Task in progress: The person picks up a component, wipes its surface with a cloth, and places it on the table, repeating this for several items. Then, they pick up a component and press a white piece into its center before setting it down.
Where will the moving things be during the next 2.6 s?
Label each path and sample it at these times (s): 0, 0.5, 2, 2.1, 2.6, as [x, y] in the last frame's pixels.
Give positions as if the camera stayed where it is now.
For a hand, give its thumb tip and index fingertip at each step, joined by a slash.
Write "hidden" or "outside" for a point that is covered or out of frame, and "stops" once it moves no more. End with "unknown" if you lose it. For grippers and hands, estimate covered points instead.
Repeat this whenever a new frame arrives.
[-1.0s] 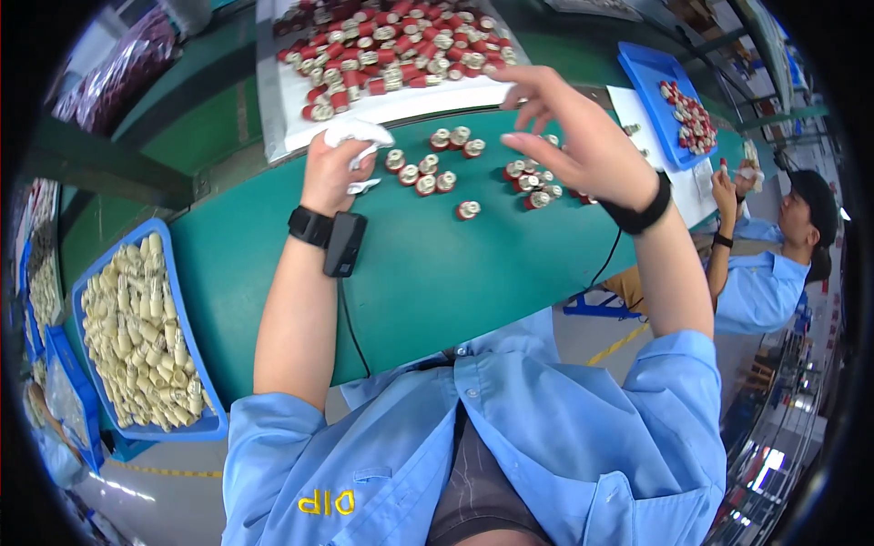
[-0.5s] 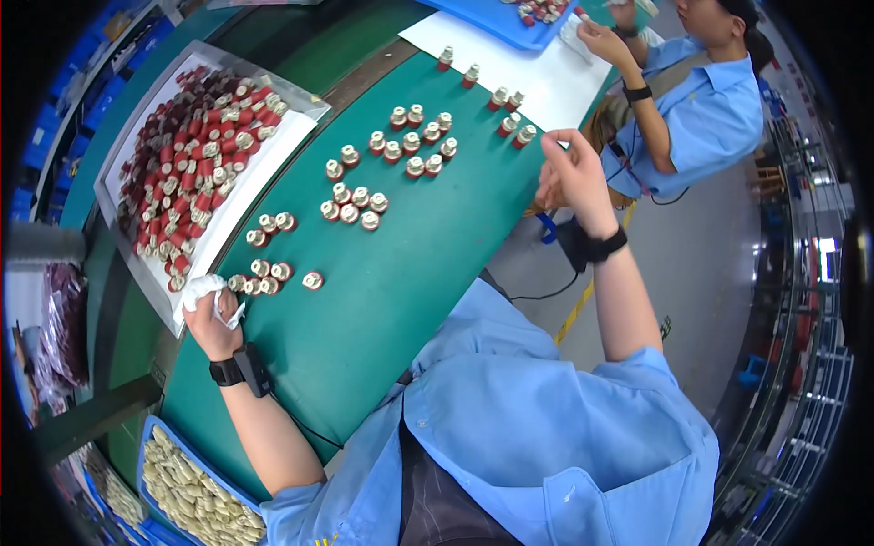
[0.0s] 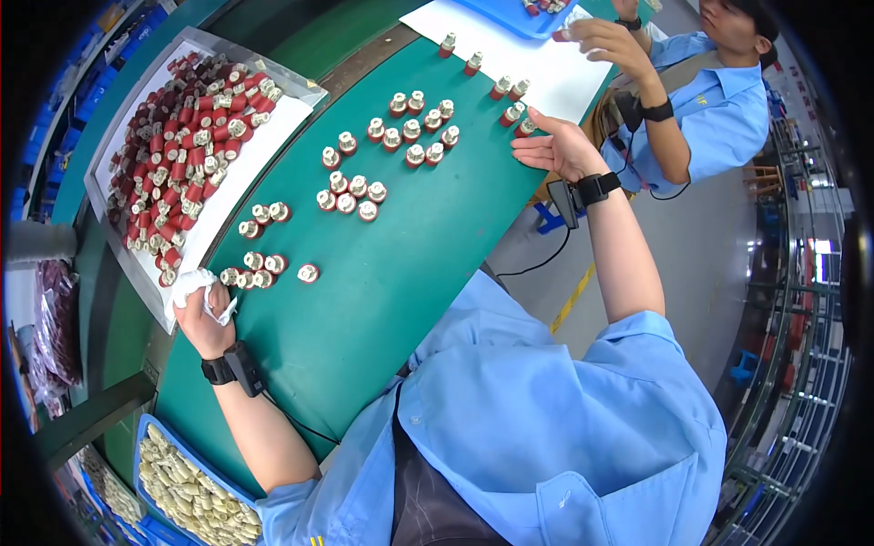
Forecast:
white wiping cloth: [195, 285] [196, 282] [369, 337] [368, 337] [350, 334]
red cylindrical component with white top: [526, 127] [526, 129] [403, 271] stops
left hand: [199, 280]/[201, 276] [201, 278]/[202, 273] [357, 346]/[370, 339] [356, 346]/[369, 339] [347, 335]/[370, 321]
right hand: [528, 109]/[524, 122] [528, 111]/[521, 125] [415, 256]/[406, 234] [412, 254]/[404, 234] [406, 270]/[415, 253]

